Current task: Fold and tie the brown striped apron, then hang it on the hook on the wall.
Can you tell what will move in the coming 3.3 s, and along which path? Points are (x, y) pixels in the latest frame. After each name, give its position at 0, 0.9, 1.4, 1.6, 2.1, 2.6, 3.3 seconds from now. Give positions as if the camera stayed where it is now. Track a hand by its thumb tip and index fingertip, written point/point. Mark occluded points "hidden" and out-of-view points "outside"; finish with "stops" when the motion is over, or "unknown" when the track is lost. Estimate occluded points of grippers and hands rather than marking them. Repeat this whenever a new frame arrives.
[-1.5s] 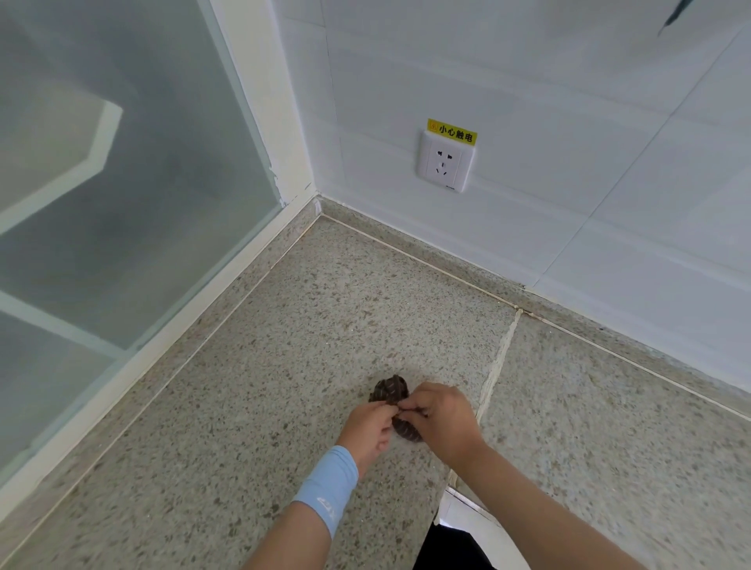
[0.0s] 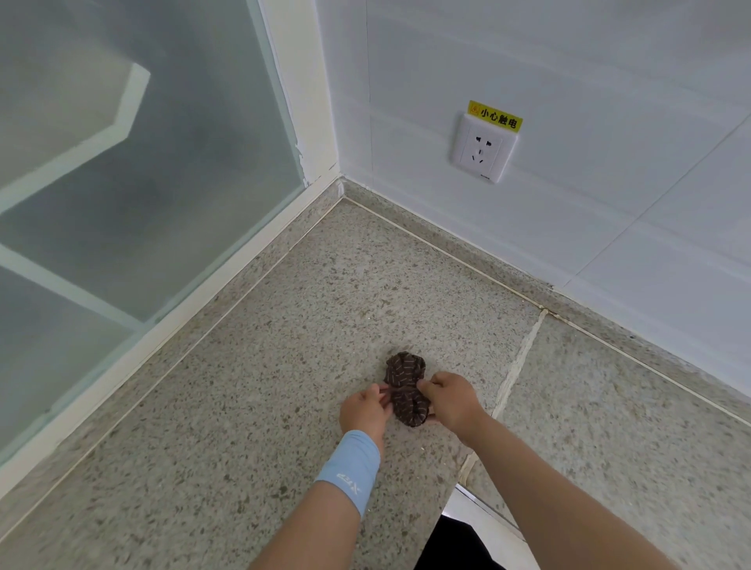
brown striped apron bundle: (407, 389) (418, 365) (548, 404) (686, 447) outside hidden hidden
left hand: (373, 390)/(391, 392) (429, 387)/(417, 359) (557, 436)/(537, 370) (696, 484)/(658, 394) outside unknown
right hand: (421, 383)/(431, 398) (432, 370)/(432, 385) (571, 366)/(555, 370) (744, 405)/(735, 440) unknown

